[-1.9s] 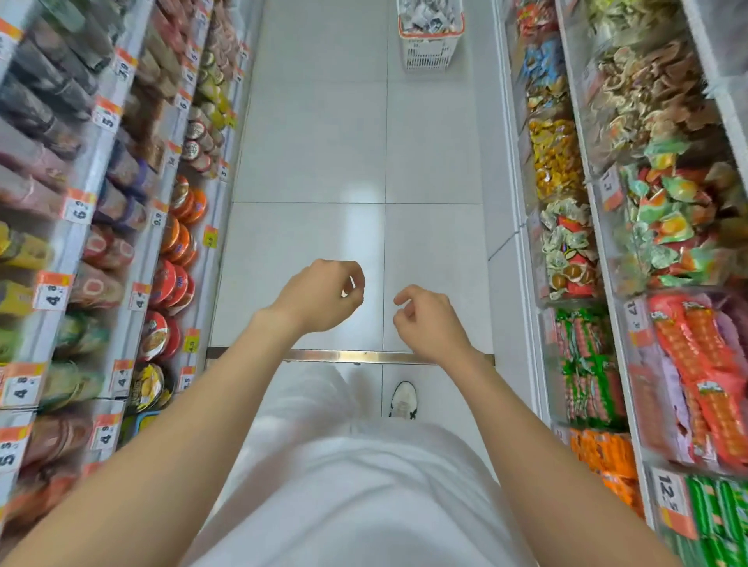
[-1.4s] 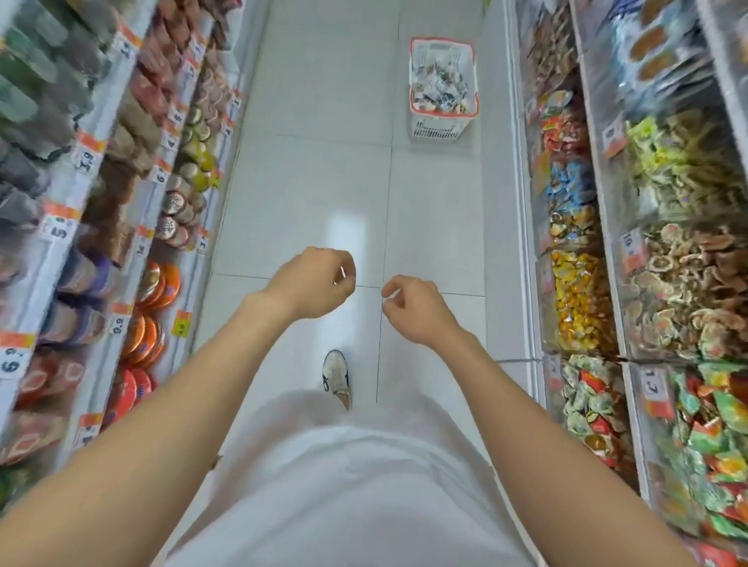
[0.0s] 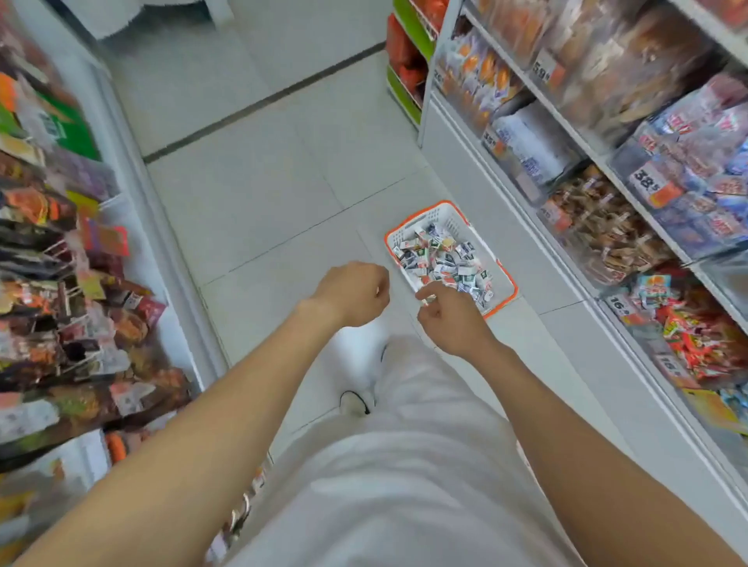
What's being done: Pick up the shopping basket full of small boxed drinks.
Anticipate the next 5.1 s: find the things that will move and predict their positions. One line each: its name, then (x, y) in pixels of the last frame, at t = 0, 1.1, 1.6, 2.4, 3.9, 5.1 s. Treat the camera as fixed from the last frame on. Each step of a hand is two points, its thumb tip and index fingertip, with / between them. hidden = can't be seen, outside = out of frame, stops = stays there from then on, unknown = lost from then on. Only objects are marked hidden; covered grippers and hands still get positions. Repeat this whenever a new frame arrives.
white shopping basket with orange handles: (450, 262) (450, 262) (453, 273) (448, 270) (459, 400) outside
left hand: (379, 291)/(378, 296) (411, 221)/(409, 217) (406, 234)/(407, 217) (452, 270)/(456, 274) (534, 389)/(522, 395) outside
right hand: (427, 312)/(419, 301) (422, 236)/(421, 237) (414, 248)/(412, 247) (449, 315)/(472, 326) (473, 466)/(472, 449) outside

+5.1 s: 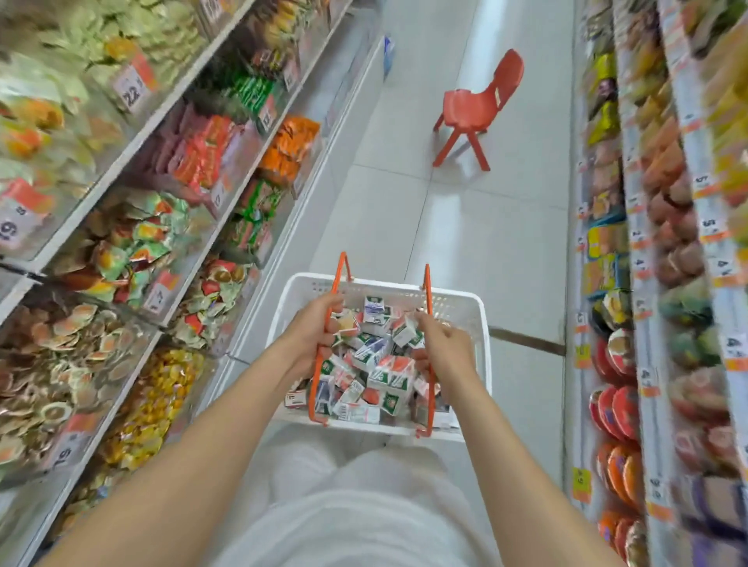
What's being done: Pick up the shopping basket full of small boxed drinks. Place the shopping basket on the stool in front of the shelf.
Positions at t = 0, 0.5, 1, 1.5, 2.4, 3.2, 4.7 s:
white shopping basket with orange handles: (380, 354) (399, 149) (428, 48) (416, 33) (388, 96) (386, 128) (390, 135)
left hand: (342, 299)/(344, 312) (370, 79)/(376, 93) outside (402, 9)/(404, 5) (378, 85)/(379, 83) (387, 120)/(377, 122) (368, 23)/(373, 34)
right hand: (418, 313)/(415, 332) (438, 82)/(437, 113) outside/(451, 0) outside (385, 52)/(391, 55) (407, 82)/(399, 81) (370, 13)/(369, 20)

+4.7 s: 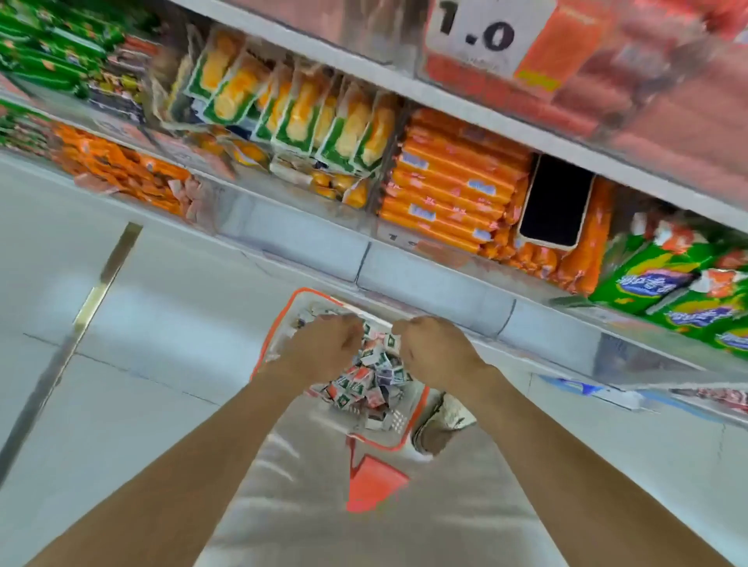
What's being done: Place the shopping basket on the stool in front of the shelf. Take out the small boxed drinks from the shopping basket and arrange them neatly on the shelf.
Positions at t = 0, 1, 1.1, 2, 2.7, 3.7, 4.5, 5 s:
white shopping basket with orange handles: (348, 372) (348, 372) (348, 372) (344, 362) (387, 373) stops
small blueberry drink carton: hidden hidden hidden (394, 385) hidden (430, 380) (473, 393) (513, 335)
small peach drink carton: hidden hidden hidden hidden hidden hidden (438, 397) (454, 362)
left hand: (357, 333)/(352, 345) (348, 368)/(347, 357) (342, 370)/(342, 363) (351, 436)/(394, 394) (384, 389)/(385, 382) (407, 393)/(410, 377) (447, 370)/(451, 356) (459, 339)/(466, 325)
right hand: (412, 344)/(404, 339) (366, 374)/(368, 379) (362, 375)/(365, 380) (411, 415)/(419, 418) (427, 409)/(429, 408) (433, 394)/(444, 383) (473, 380)/(483, 389) (501, 329)/(509, 328)

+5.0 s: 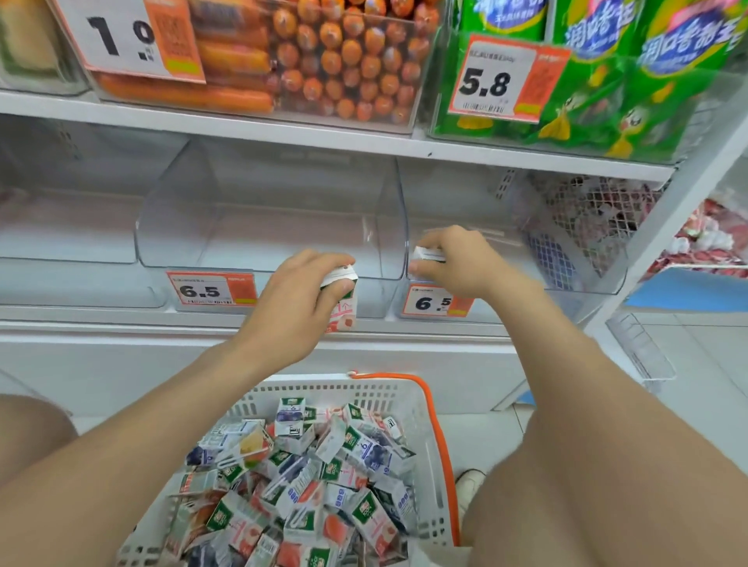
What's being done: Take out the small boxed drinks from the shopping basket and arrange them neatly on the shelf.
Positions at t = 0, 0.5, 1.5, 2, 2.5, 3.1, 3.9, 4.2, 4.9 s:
small blueberry drink carton: (428, 262) hidden hidden hidden hidden hidden (431, 285) stops
small peach drink carton: (340, 298) (327, 276) outside outside outside stops
clear plastic shelf bin: (76, 222) (76, 222) (76, 222) (91, 224) (74, 216) (59, 219) (41, 225) (29, 227) (38, 238)
clear plastic shelf bin: (278, 228) (278, 228) (278, 228) (278, 228) (278, 228) (278, 228) (293, 227) (287, 229) (280, 240)
left hand: (343, 279)/(349, 261) (339, 252)/(342, 246) outside outside outside outside (93, 315)/(118, 280) (76, 309)/(111, 265) (84, 326)/(110, 292)
right hand: (409, 265)/(421, 266) (419, 224)/(408, 223) outside outside (43, 269)/(12, 262) (38, 291)/outside (282, 277)/(260, 270) (275, 264)/(250, 253) (276, 302)/(251, 292)

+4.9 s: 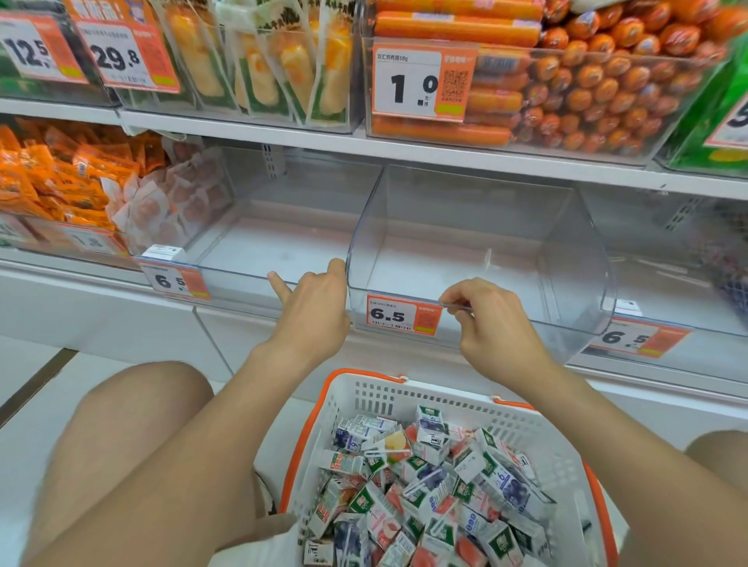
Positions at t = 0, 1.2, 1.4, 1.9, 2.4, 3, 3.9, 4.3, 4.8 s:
small blueberry drink carton: hidden hidden hidden hidden hidden hidden (542, 386) (625, 370) (692, 311)
small blueberry drink carton: hidden hidden hidden hidden hidden hidden (483, 390) (541, 375) (598, 348)
clear plastic shelf bin: (477, 260) (461, 256) (462, 258) (476, 266) stops
clear plastic shelf bin: (672, 286) (713, 287) (727, 285) (713, 298) stops
left hand: (318, 315)/(338, 290) (503, 336)/(552, 317) (513, 331)/(554, 317) (518, 369)/(539, 355) (445, 503)/(450, 481) (422, 524)/(435, 470) (493, 384)/(494, 375) (570, 361)/(565, 342) (632, 345)/(634, 325)
right hand: (469, 316)/(446, 304) (703, 346)/(664, 331) (729, 343)/(682, 319) (700, 385)/(672, 332) (533, 501)/(531, 506) (507, 507)/(505, 473) (530, 421)/(552, 378) (602, 391)/(615, 332) (706, 308)/(685, 278)

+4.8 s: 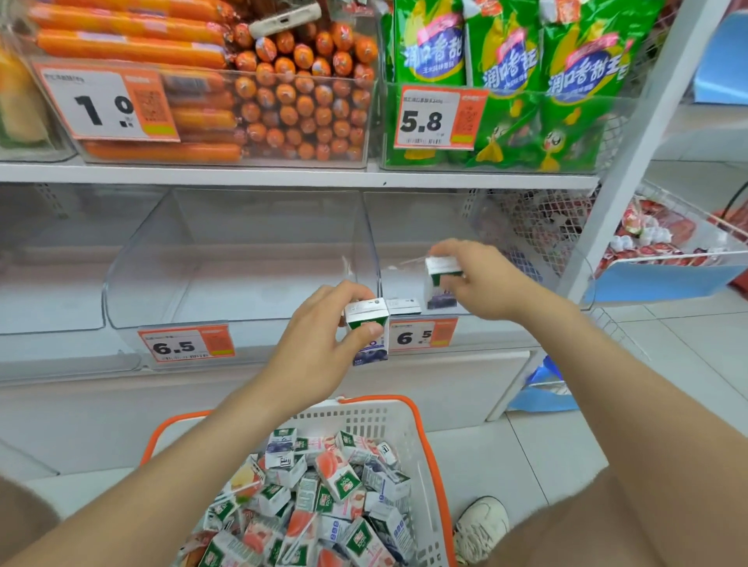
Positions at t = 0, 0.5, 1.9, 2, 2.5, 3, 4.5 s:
small blueberry drink carton: (442, 282) hidden (434, 310) (434, 310) (434, 310) (434, 310) hidden
small blueberry drink carton: (368, 331) (389, 310) (466, 316) (466, 316) (466, 316) (466, 316) hidden
small peach drink carton: (338, 474) (338, 474) (338, 474) (338, 474) (322, 471) (310, 444) outside
small blueberry drink carton: (280, 444) (280, 444) hidden hidden hidden (262, 421) outside
left hand: (376, 323)/(375, 305) (395, 294)/(380, 270) (285, 448)/(295, 451) (275, 456)/(286, 452) (289, 471)/(295, 438) (281, 420)/(272, 416) outside
right hand: (447, 278)/(433, 255) (411, 270)/(411, 279) (358, 450)/(369, 466) (363, 456)/(365, 470) (331, 491)/(329, 452) (303, 467)/(320, 436) outside

